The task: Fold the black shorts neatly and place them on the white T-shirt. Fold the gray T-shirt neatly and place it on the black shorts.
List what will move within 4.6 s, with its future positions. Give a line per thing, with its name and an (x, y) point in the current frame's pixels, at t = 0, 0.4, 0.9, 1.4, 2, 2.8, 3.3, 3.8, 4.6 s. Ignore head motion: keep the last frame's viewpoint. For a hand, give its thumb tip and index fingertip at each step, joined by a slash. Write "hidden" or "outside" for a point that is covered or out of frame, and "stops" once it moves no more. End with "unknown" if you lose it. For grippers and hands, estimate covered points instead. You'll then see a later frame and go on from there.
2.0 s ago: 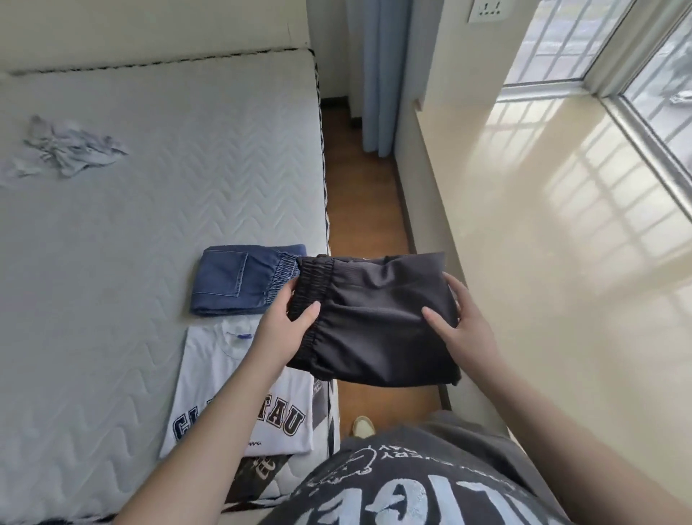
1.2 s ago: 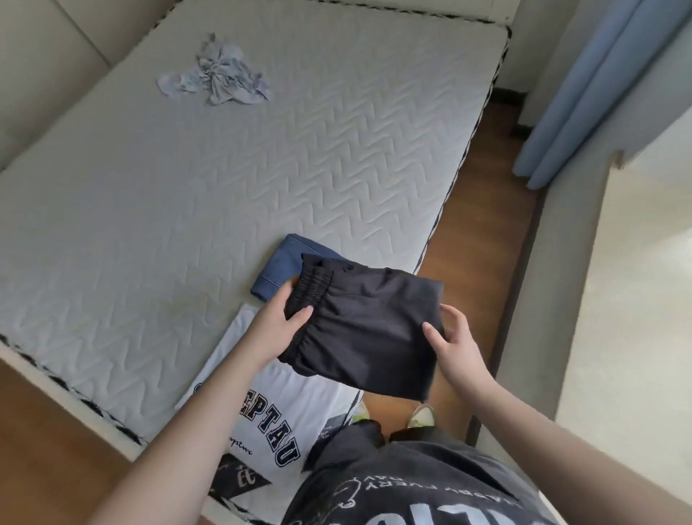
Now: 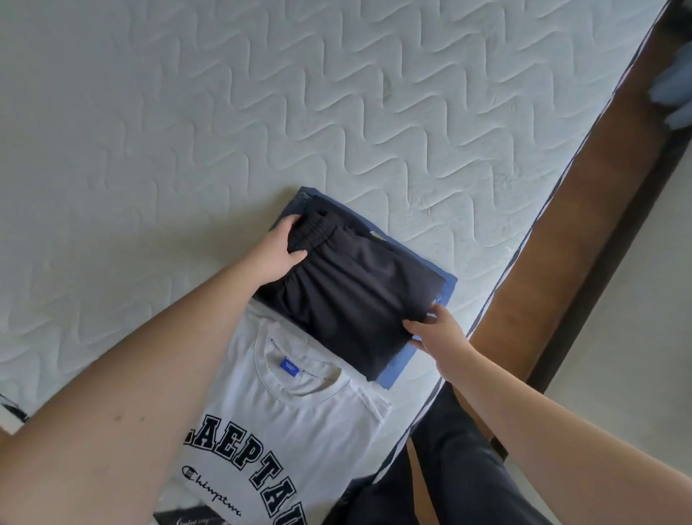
folded black shorts: (351, 287) (349, 286) (352, 284) (345, 273) stops
left hand: (306, 251)/(299, 217) (316, 225)/(310, 211) (316, 225)/(319, 197) (338, 243)/(340, 212) (290, 268)/(300, 243) (329, 351)/(328, 315) (297, 524)/(291, 463) outside outside
right hand: (403, 320)/(413, 310) (411, 288)/(418, 282) (419, 279)/(435, 270) (353, 263)/(375, 230) (349, 300)/(373, 265) (387, 374)/(393, 333) outside/(423, 465) outside outside

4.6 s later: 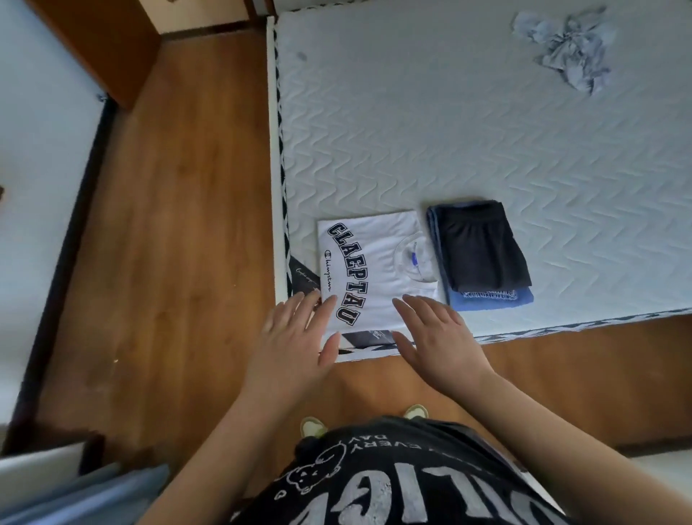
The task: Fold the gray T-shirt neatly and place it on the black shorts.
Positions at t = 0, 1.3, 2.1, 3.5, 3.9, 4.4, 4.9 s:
left hand: (332, 333)/(326, 305) (88, 330)/(79, 310) outside (28, 12)/(37, 13) outside outside outside
right hand: (397, 332)/(399, 300) (149, 292)/(159, 271) (25, 239)/(48, 228) (56, 8)/(79, 18) outside outside outside

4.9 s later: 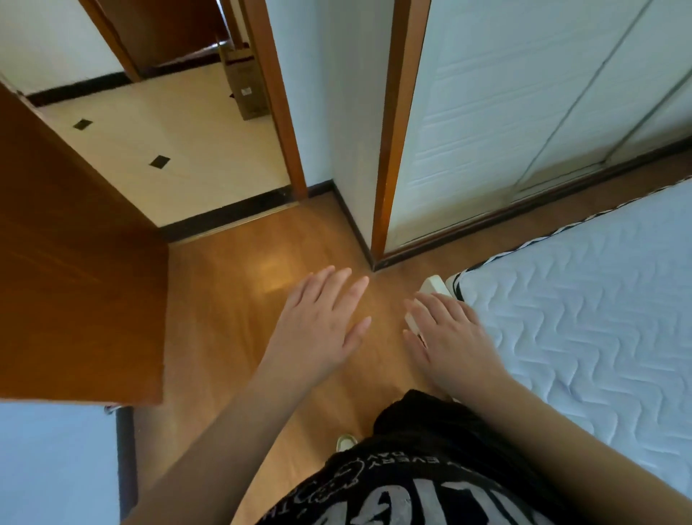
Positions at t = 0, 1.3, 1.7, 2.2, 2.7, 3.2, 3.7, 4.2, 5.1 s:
left hand: (369, 313)/(359, 280) (479, 87)/(488, 84) (533, 86)/(546, 78) (632, 66)/(638, 66) outside outside outside outside outside
right hand: (407, 330)/(411, 311) (498, 124)/(513, 122) (549, 106)/(564, 110) (638, 106)/(650, 111) outside outside outside outside outside

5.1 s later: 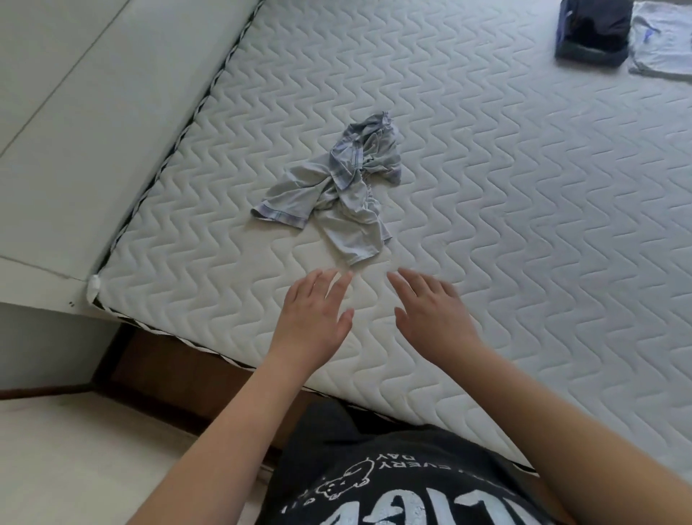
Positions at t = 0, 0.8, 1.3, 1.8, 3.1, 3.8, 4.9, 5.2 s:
gray T-shirt with plaid collar: (344, 186) (344, 186) (344, 186) (344, 187) (333, 220) (333, 199) (329, 238) (327, 244)
left hand: (348, 308)/(343, 272) (331, 258)/(339, 235) (342, 273)/(341, 255) (357, 266)/(342, 248) (314, 273)/(318, 265) (255, 142)/(263, 128) (369, 127)/(356, 142) (372, 154)/(362, 156)
right hand: (399, 307)/(393, 271) (364, 269)/(368, 245) (372, 262)/(367, 241) (373, 251)/(373, 255) (379, 188)/(381, 192) (455, 158)/(451, 155) (346, 206)/(334, 197) (349, 192)/(342, 178)

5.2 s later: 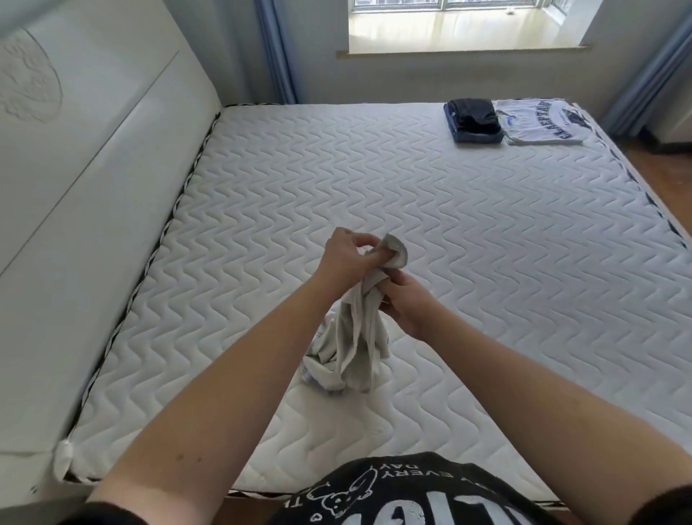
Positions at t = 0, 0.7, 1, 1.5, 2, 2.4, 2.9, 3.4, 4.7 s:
gray T-shirt with plaid collar: (351, 330) (351, 338) (343, 318) (345, 334) (349, 349) (361, 357) (350, 365) (321, 351) (332, 361)
left hand: (395, 246)/(387, 249) (363, 302)/(366, 290) (368, 343)/(373, 311) (310, 315)/(310, 325) (292, 336)/(286, 338) (258, 368)/(275, 353) (258, 397)/(269, 382) (249, 356)/(262, 359) (263, 397)/(268, 390)
right hand: (373, 279)/(363, 269) (379, 296)/(362, 289) (382, 293)/(366, 286) (420, 315)/(413, 312) (456, 351)/(448, 351) (512, 373)/(495, 363) (476, 394)/(459, 387) (396, 386)/(383, 376) (421, 419)/(427, 422)

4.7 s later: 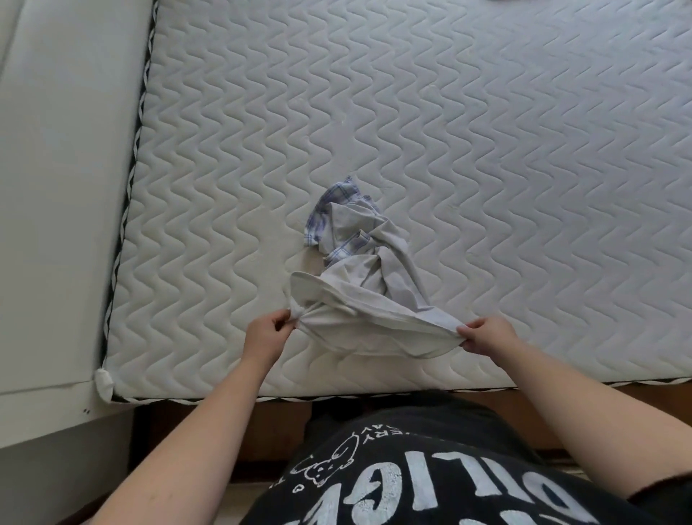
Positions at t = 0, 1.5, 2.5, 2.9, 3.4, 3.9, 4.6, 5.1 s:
gray T-shirt with plaid collar: (362, 281) (337, 132) (361, 152) (363, 211) (362, 245) (362, 264) (376, 265) (376, 265)
left hand: (293, 323)/(297, 315) outside (238, 211)/(243, 215) (261, 312)/(261, 313) (256, 366)/(248, 371) (265, 387)/(257, 392) (304, 315)/(303, 300) (312, 245)/(307, 224)
right hand: (456, 331)/(461, 332) outside (500, 212)/(495, 208) (475, 304)/(474, 306) (476, 361)/(482, 368) (478, 386)/(485, 389) (392, 295)/(397, 284) (338, 231)/(341, 213)

